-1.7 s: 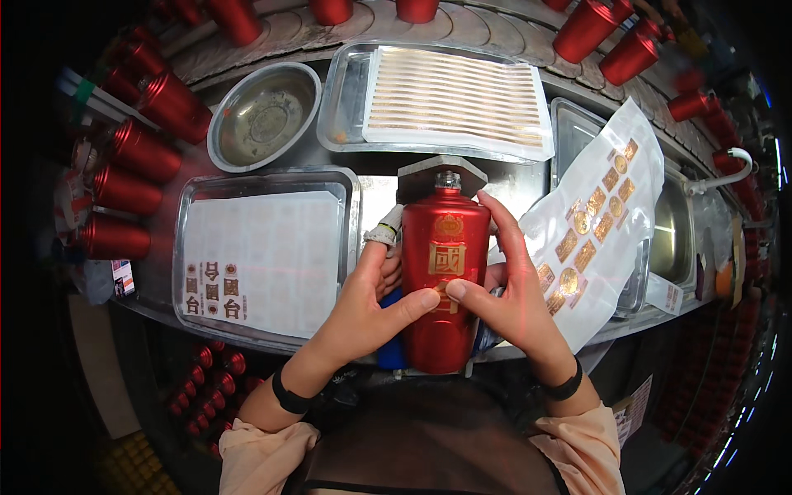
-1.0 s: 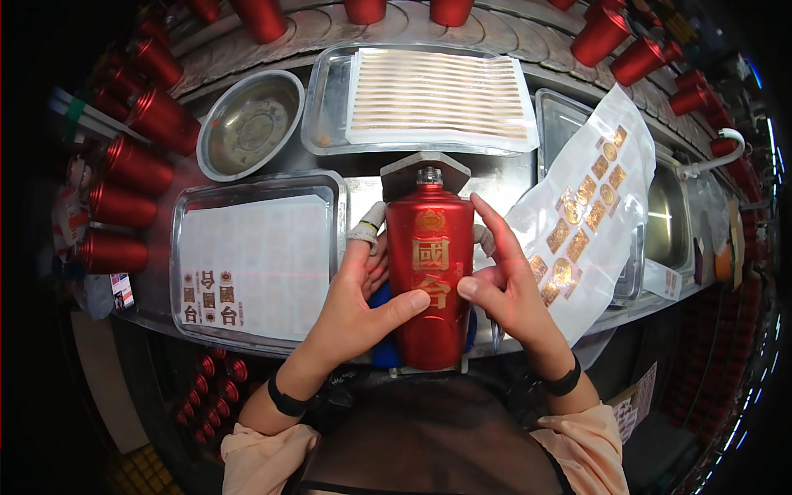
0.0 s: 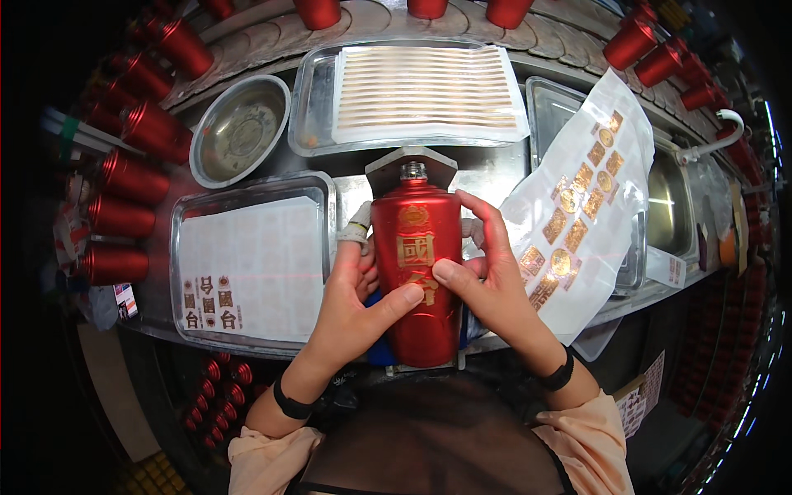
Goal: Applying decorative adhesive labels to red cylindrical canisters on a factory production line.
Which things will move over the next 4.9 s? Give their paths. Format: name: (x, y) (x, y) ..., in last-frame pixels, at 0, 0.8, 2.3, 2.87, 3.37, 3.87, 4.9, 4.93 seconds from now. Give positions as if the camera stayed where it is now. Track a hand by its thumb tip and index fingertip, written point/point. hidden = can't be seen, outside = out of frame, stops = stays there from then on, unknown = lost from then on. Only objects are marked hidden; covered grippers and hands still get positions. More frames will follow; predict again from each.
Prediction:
dark blue scraper card: hidden hidden hidden hidden hidden (509, 263) (463, 172) (470, 164)
left hand: (418, 289)/(375, 213) (415, 288)/(375, 209) (413, 274)/(377, 204) (408, 248)/(386, 196) (416, 235)/(399, 204) (424, 247)/(391, 192) (414, 295)/(379, 219) (416, 296)/(381, 218)
right hand: (441, 267)/(458, 195) (454, 299)/(463, 208) (450, 250)/(461, 207) (438, 244)/(466, 191) (441, 231)/(465, 190) (509, 197)/(488, 198) (450, 177)/(452, 142) (449, 189)/(450, 151)

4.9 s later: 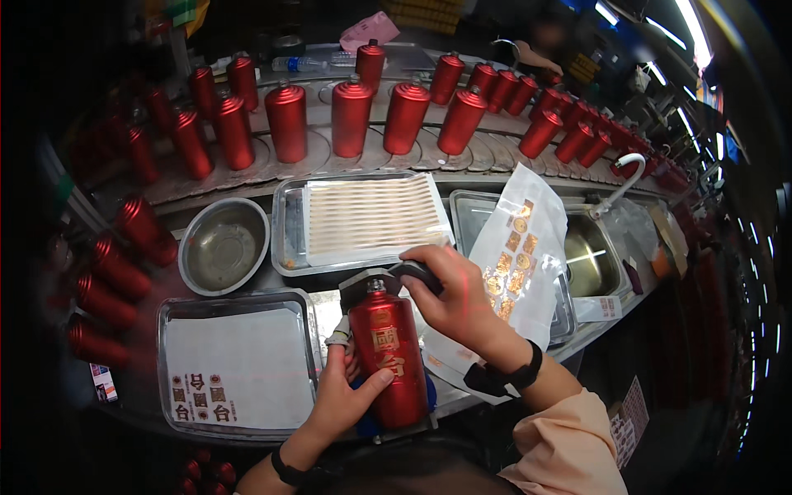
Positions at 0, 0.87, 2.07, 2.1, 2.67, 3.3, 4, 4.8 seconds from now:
dark blue scraper card: (417, 275) (399, 370) (439, 353) (446, 350) (450, 342) (439, 364) (443, 362) (450, 362)
left hand: (390, 375)/(353, 321) (383, 375)/(353, 322) (392, 370)/(355, 323) (392, 370)/(356, 323) (393, 368)/(389, 326) (386, 381)/(389, 353) (394, 352)/(394, 327) (388, 340)/(387, 317)
right hand: (405, 293)/(404, 268) (417, 389)/(401, 382) (434, 347)/(444, 335) (438, 344)/(448, 332) (445, 330)/(455, 323) (433, 357)/(444, 344) (436, 355)/(446, 342) (443, 355)/(455, 338)

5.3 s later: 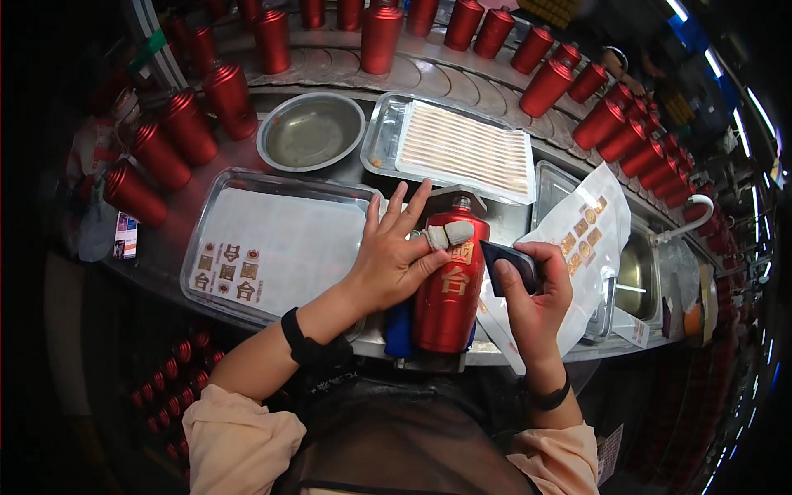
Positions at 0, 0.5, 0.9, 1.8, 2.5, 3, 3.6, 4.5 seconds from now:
dark blue scraper card: (507, 267) (437, 303) (475, 328) (506, 287) (510, 259) (481, 286) (475, 298) (580, 254)
left hand: (445, 263)/(457, 241) (398, 300)/(402, 264) (438, 283)/(423, 231) (471, 269)/(432, 209) (449, 282)/(431, 246) (441, 292)/(414, 234) (434, 275)/(416, 233) (433, 282)/(417, 247)
right hand: (500, 263)/(517, 251) (443, 328)/(434, 314) (467, 326)/(475, 312) (507, 276)/(517, 272) (498, 260)/(509, 250) (484, 307)/(486, 288) (470, 324)/(475, 306) (574, 231)/(581, 229)

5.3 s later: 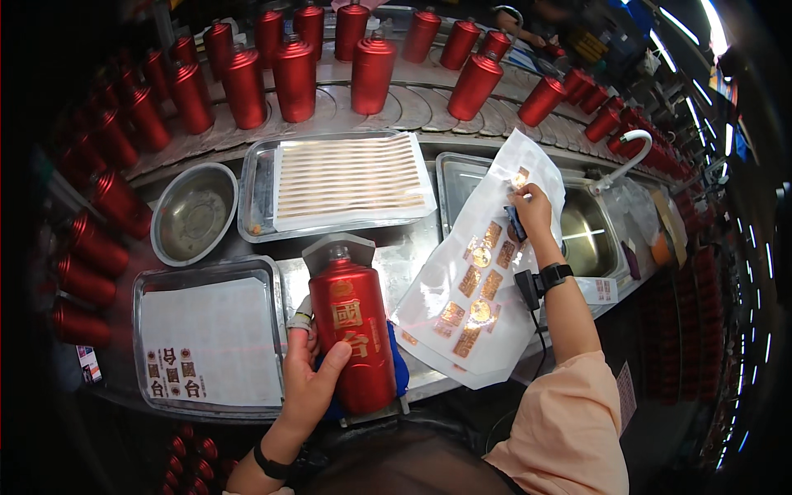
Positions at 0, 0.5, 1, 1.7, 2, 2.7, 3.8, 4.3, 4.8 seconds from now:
dark blue scraper card: (516, 224) (529, 236) (495, 413) hidden hidden (468, 387) hidden hidden hidden
gold band label with round medallion: (516, 192) (507, 205) (422, 401) (349, 415) (339, 418) (356, 384) (359, 377) stops
left hand: (345, 344)/(323, 305) (331, 357)/(291, 304) (409, 353)/(432, 330) (339, 392)/(345, 347) (329, 399)/(334, 355) (305, 378)/(290, 346) (346, 383)/(300, 316) (360, 386)/(313, 315) (345, 365)/(315, 310)
right hand: (516, 196)/(520, 196) (519, 204)/(520, 202) (493, 410)/(477, 399) (407, 409)/(398, 386) (412, 411)/(405, 403) (436, 351)/(443, 350) (399, 366)/(411, 321) (388, 374)/(399, 319) (389, 355)/(394, 319)

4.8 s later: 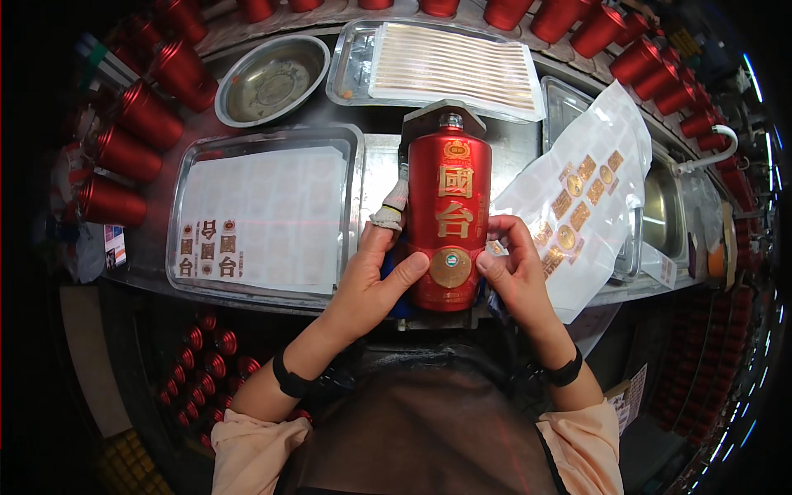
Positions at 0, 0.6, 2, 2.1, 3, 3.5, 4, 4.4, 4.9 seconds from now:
left hand: (424, 256)/(401, 189) (441, 274)/(400, 188) (437, 261)/(403, 188) (438, 259)/(403, 186) (437, 250)/(405, 182) stops
right hand: (473, 256)/(484, 220) (457, 276)/(482, 225) (452, 256)/(473, 229) stops

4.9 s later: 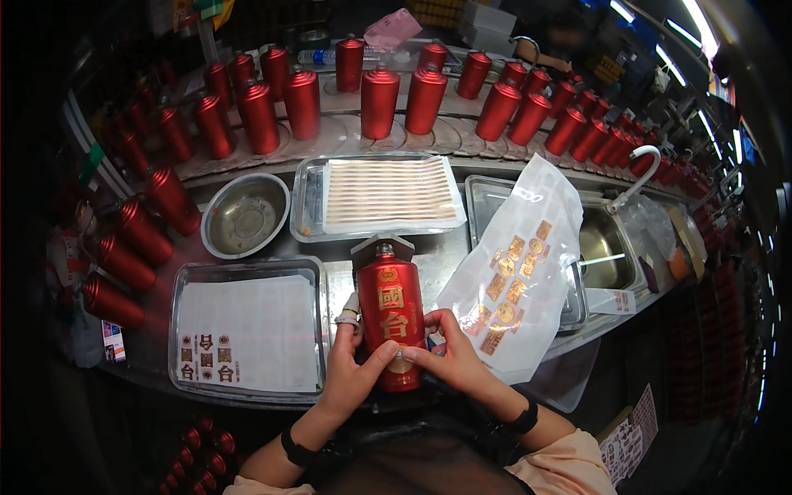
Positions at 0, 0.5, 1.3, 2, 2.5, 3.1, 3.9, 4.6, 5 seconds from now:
right hand: (404, 353)/(424, 324) (407, 351)/(424, 324) (405, 354)/(424, 326) (418, 353)/(425, 320) (416, 353)/(425, 320) (414, 354)/(425, 320) (413, 352)/(425, 321) (424, 344)/(425, 320) (417, 354)/(425, 321)

